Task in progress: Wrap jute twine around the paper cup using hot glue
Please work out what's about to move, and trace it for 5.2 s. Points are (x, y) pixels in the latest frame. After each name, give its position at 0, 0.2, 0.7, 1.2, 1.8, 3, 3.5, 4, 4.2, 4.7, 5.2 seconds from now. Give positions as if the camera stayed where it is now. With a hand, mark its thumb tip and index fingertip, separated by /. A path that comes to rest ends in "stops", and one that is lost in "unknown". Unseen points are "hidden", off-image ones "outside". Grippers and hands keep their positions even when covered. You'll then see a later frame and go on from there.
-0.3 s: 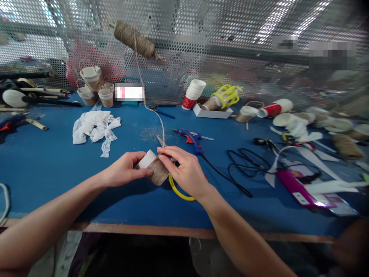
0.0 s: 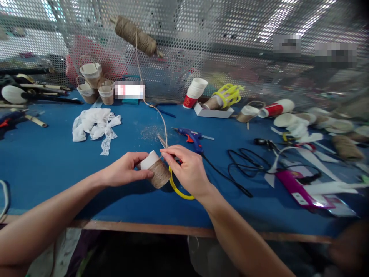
twine-wrapped paper cup: (156, 169) (156, 170) (156, 170) (155, 165) (154, 160) (152, 157) (152, 156) stops
blue hot glue gun: (192, 137) (192, 137) (192, 137) (192, 137) (192, 137) (192, 136) (208, 128) (185, 147) (180, 153) (180, 157) (182, 159)
jute twine strand: (165, 129) (163, 129) (163, 130) (162, 128) (161, 126) (138, 121) stops
left hand: (154, 174)/(155, 169) (154, 174)/(155, 170) (154, 176)/(156, 171) (153, 170)/(153, 166) (149, 155)/(149, 159) (150, 160)/(151, 159) (151, 158)/(153, 156) (149, 156)/(150, 154) (149, 157)/(150, 158) (147, 157)/(150, 154) (147, 157)/(151, 153)
right hand: (165, 154)/(159, 154) (164, 155)/(159, 156) (164, 156)/(157, 154) (152, 170)/(154, 151) (153, 165)/(154, 148) (191, 141)/(193, 139) (195, 135)/(193, 135) (175, 156)/(177, 164) (172, 162)/(180, 172) (172, 165)/(175, 169) (174, 167)/(178, 172)

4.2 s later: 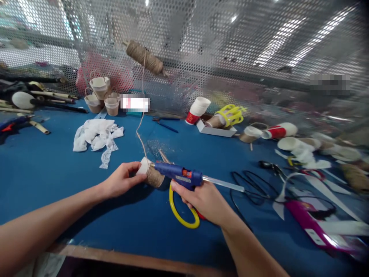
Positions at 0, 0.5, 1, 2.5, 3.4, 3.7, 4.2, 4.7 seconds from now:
blue hot glue gun: (182, 175) (182, 180) (183, 183) (187, 178) (187, 180) (186, 180) (185, 182) (181, 187)
right hand: (173, 183)/(181, 194) (173, 186)/(175, 191) (174, 189)/(179, 195) (178, 185)/(187, 198) (177, 187)/(189, 202) (177, 187)/(181, 194) (174, 190)/(179, 195) (174, 191)/(178, 196)

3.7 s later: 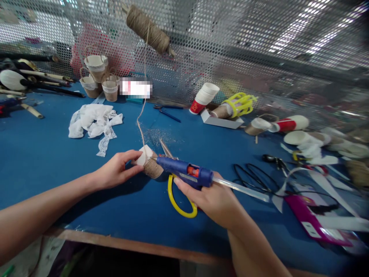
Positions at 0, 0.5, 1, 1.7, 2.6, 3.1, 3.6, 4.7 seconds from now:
twine-wrapped paper cup: (150, 163) (150, 163) (149, 161) (151, 163) (148, 160) (148, 162) (150, 167) (153, 174)
blue hot glue gun: (188, 172) (186, 173) (182, 178) (190, 164) (195, 142) (194, 145) stops
jute twine strand: (140, 129) (140, 129) (140, 129) (140, 129) (140, 129) (140, 129) (169, 126) (159, 127)
left hand: (143, 166)/(149, 160) (144, 165)/(150, 159) (144, 166)/(150, 158) (143, 167)/(148, 161) (138, 164)/(139, 165) (140, 167)/(136, 170) (143, 170)/(143, 169) (144, 179)/(145, 180)
right hand: (177, 177)/(181, 185) (174, 181)/(178, 186) (174, 182)/(178, 186) (178, 172)/(186, 186) (188, 141)/(188, 148) (150, 136)/(150, 145) (161, 144)/(165, 150) (156, 152)/(159, 159)

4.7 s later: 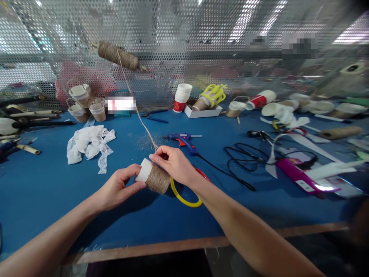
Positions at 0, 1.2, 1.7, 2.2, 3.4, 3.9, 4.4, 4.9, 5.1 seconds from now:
twine-wrapped paper cup: (153, 176) (149, 174) (147, 175) (151, 173) (143, 174) (145, 176) (152, 177) (149, 180) (149, 181)
jute twine strand: (148, 133) (148, 135) (145, 142) (148, 136) (143, 139) (143, 141) (148, 140) (144, 142) (143, 144)
left hand: (145, 183)/(147, 184) (149, 184)/(149, 177) (149, 182)/(148, 178) (152, 184)/(148, 178) (148, 182)/(144, 174) (149, 185)/(149, 177) (151, 188)/(152, 179) (151, 182)/(152, 177) (148, 180)/(150, 179)
right hand: (151, 156)/(155, 162) (152, 157)/(156, 164) (149, 163)/(153, 168) (154, 161)/(157, 165) (147, 162)/(150, 167) (148, 163)/(151, 168) (150, 161)/(154, 164) (147, 165)/(150, 168) (147, 166)/(148, 167)

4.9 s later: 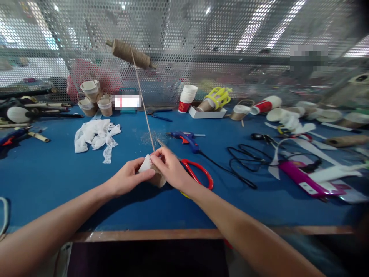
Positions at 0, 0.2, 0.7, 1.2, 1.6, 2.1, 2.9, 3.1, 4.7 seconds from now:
twine-wrapped paper cup: (152, 171) (152, 172) (156, 171) (157, 182) (160, 221) (158, 183) (152, 161) stops
blue hot glue gun: (187, 138) (187, 138) (187, 138) (187, 138) (187, 138) (188, 137) (183, 146) (184, 151) (181, 159)
jute twine strand: (150, 134) (149, 135) (142, 121) (139, 139) (147, 163) (124, 143) stops
spool of jute twine: (131, 55) (131, 55) (131, 55) (131, 37) (127, 30) (126, 58) stops
left hand: (155, 172)/(155, 169) (152, 169)/(153, 170) (154, 173)/(156, 169) (153, 183)/(157, 179) (153, 222)/(156, 220) (154, 182)/(160, 178) (149, 163)/(152, 163) (147, 161)/(150, 162) (145, 162)/(147, 142)
right hand: (152, 156)/(154, 159) (151, 157)/(152, 159) (144, 119)/(144, 128) (151, 149)/(144, 152) (158, 182)/(145, 190) (182, 130)/(182, 127) (174, 158)/(174, 160) (174, 160)/(182, 169) (174, 166)/(181, 174)

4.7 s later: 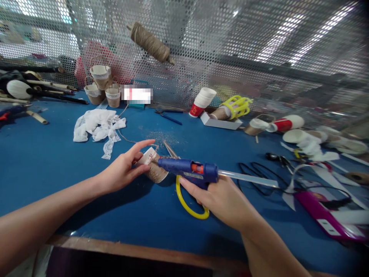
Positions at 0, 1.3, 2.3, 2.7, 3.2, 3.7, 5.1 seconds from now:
blue hot glue gun: (191, 171) (189, 175) (197, 168) (200, 166) (199, 163) (198, 166) (193, 159)
left hand: (148, 166)/(154, 143) (148, 170)/(153, 153) stops
right hand: (182, 177)/(189, 187) (181, 183)/(179, 185) (186, 176)/(202, 191) (188, 174)/(205, 191) (188, 172)/(211, 197) (186, 176)/(203, 195) (183, 169)/(203, 188)

